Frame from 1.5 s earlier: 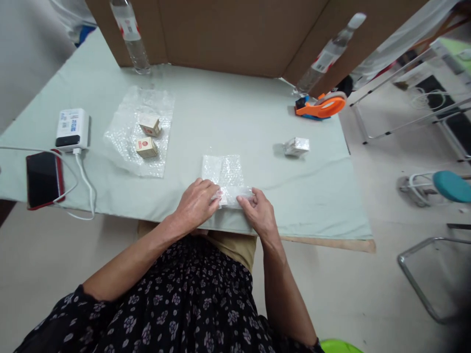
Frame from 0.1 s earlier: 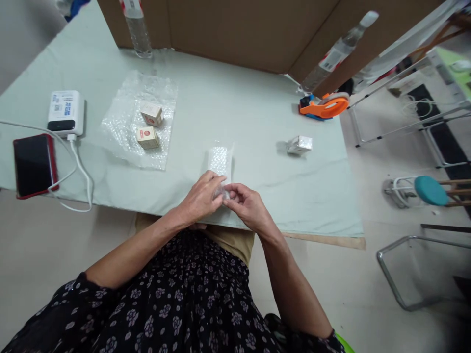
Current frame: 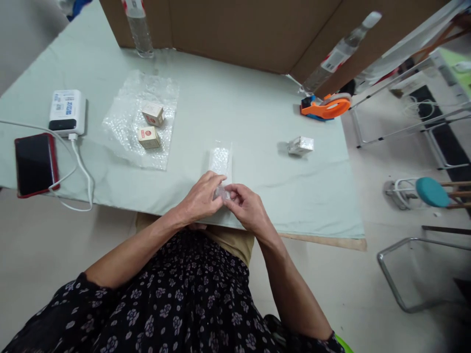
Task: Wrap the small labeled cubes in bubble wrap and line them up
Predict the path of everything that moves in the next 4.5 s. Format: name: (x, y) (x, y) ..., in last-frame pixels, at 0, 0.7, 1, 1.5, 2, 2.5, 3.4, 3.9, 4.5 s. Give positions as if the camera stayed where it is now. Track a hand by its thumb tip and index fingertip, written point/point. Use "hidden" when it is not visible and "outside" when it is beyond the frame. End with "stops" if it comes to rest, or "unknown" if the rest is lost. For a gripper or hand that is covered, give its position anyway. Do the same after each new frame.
bubble wrap sheet: (220, 172) (222, 171) (223, 172) (224, 176) (224, 177) (225, 185) (222, 195) (221, 198) (220, 180)
left hand: (219, 196)/(228, 181) (224, 190)/(228, 177) (223, 191)/(226, 187) (223, 191)/(228, 184) (223, 191)/(229, 187) (221, 191)/(219, 166) (211, 197)/(219, 185) (211, 203)/(218, 192) (220, 176)/(217, 170)
right hand: (223, 199)/(222, 191) (232, 196)/(223, 190) (232, 190)/(227, 187) (223, 162)/(230, 166) (223, 161)/(228, 164) (226, 184)/(225, 183) (228, 196)/(220, 193) (231, 198)/(220, 193) (224, 177)/(223, 177)

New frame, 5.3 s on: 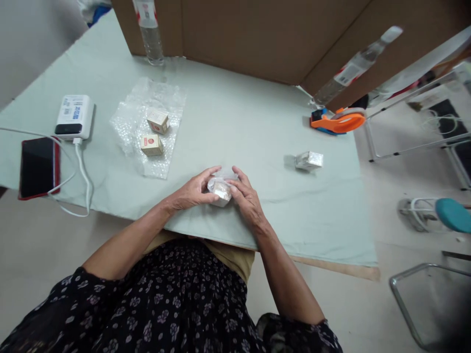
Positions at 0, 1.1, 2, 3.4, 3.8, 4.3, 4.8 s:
left hand: (219, 198)/(222, 168) (221, 201)/(226, 168) (220, 200)/(224, 168) (222, 199)/(225, 181) (222, 196)/(227, 180) (222, 196)/(226, 183) (220, 185)/(221, 178)
right hand: (230, 187)/(222, 181) (225, 180)/(221, 181) (224, 183)/(219, 182) (233, 185)/(233, 178) (232, 182)/(229, 185) (228, 177)/(225, 180) (224, 183)/(220, 184)

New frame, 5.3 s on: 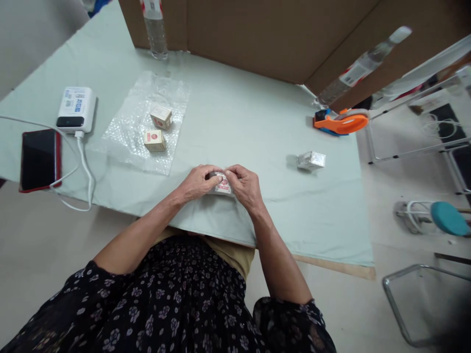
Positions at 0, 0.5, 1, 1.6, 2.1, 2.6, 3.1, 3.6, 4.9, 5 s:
small cream box with red label: (222, 184) (221, 185) (222, 184) (236, 181) (295, 156) (299, 156) stops
bubble wrap sheet: (222, 183) (221, 184) (222, 184) (236, 181) (295, 156) (299, 156) (296, 153) stops
left hand: (220, 177)/(225, 173) (222, 176)/(225, 177) (220, 175)/(225, 177) (230, 189)/(235, 171) (291, 161)/(293, 151) (294, 164)/(297, 145) (326, 305)/(316, 291) (290, 293)/(280, 284) (117, 150)/(117, 137) (116, 148)/(111, 134)
right hand: (227, 172)/(223, 175) (226, 173)/(222, 175) (229, 182)/(223, 173) (238, 190)/(243, 164) (288, 209)/(293, 199) (291, 210)/(292, 202) (237, 185)/(234, 176) (181, 171)/(174, 164) (164, 120)/(164, 102) (162, 143)/(157, 119)

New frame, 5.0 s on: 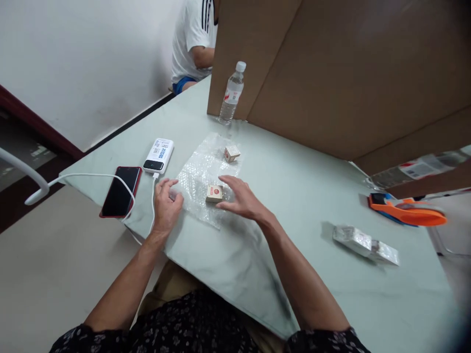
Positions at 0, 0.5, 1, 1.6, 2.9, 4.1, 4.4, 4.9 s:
small cream box with red label: (215, 194) (241, 212) (344, 284) (286, 276) (280, 264) (282, 272) (280, 271) (288, 275)
bubble wrap sheet: (204, 184) (213, 200) (286, 260) (267, 258) (269, 261) (274, 261) (273, 261) (277, 250)
left hand: (177, 195)/(176, 182) (209, 216)/(207, 193) (274, 263)/(287, 237) (242, 265)/(243, 236) (245, 288)/(250, 287) (266, 294)/(264, 299) (264, 294)/(263, 298) (276, 274)/(277, 275)
right hand: (216, 199)/(216, 177) (244, 221)/(244, 206) (336, 297)/(343, 268) (282, 284)/(284, 263) (277, 272)/(280, 251) (278, 278)/(280, 260) (277, 276)/(277, 257) (295, 295)/(294, 293)

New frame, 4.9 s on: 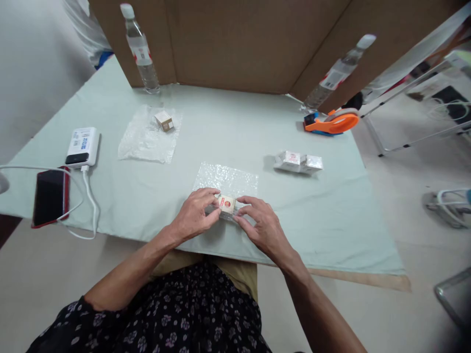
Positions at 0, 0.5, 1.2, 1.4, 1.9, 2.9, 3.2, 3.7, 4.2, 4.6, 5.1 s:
bubble wrap sheet: (225, 191) (226, 186) (223, 187) (222, 188) (222, 186) (233, 185) (239, 195) (236, 194) (231, 191) (228, 188) (224, 187)
left hand: (217, 208)/(218, 209) (223, 200)/(221, 205) (216, 199)/(216, 199) (199, 198)/(198, 191) (203, 199)/(198, 200) (215, 204)/(225, 209) (223, 206)/(224, 208) (221, 207)/(226, 207) (222, 209)/(226, 208) (223, 208)/(227, 210) (223, 208)/(231, 186)
right hand: (236, 218)/(236, 217) (236, 204)/(238, 208) (228, 211)/(218, 203) (225, 209)/(218, 204) (223, 205)/(221, 204) (232, 211)/(227, 204) (256, 214)/(261, 205) (246, 210)/(255, 205) (244, 208)/(253, 217) (237, 204)/(240, 214) (232, 210)/(226, 210)

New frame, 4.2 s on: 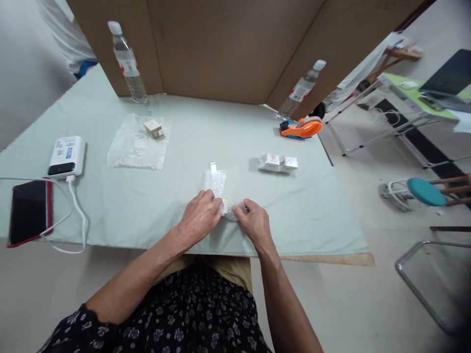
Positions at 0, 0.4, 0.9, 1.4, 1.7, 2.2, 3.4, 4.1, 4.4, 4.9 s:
bubble wrap sheet: (222, 191) (219, 188) (215, 188) (215, 188) (216, 187) (219, 192) (220, 192) (215, 202) (215, 211) (220, 200)
left hand: (215, 209)/(218, 208) (216, 208)/(219, 209) (216, 208)/(222, 187) (215, 208)/(214, 201) (217, 207)/(217, 203) (219, 208)/(219, 196) (220, 208)/(226, 199) (216, 206)/(212, 193) (212, 213)/(218, 202) (218, 203)/(215, 196)
right hand: (235, 206)/(243, 214) (229, 202)/(232, 212) (225, 208)/(218, 209) (225, 211)/(222, 212) (229, 205)/(222, 206) (226, 183)/(223, 190) (215, 174)/(219, 176) (223, 204)/(219, 203) (221, 218)/(215, 209) (222, 197)/(217, 193)

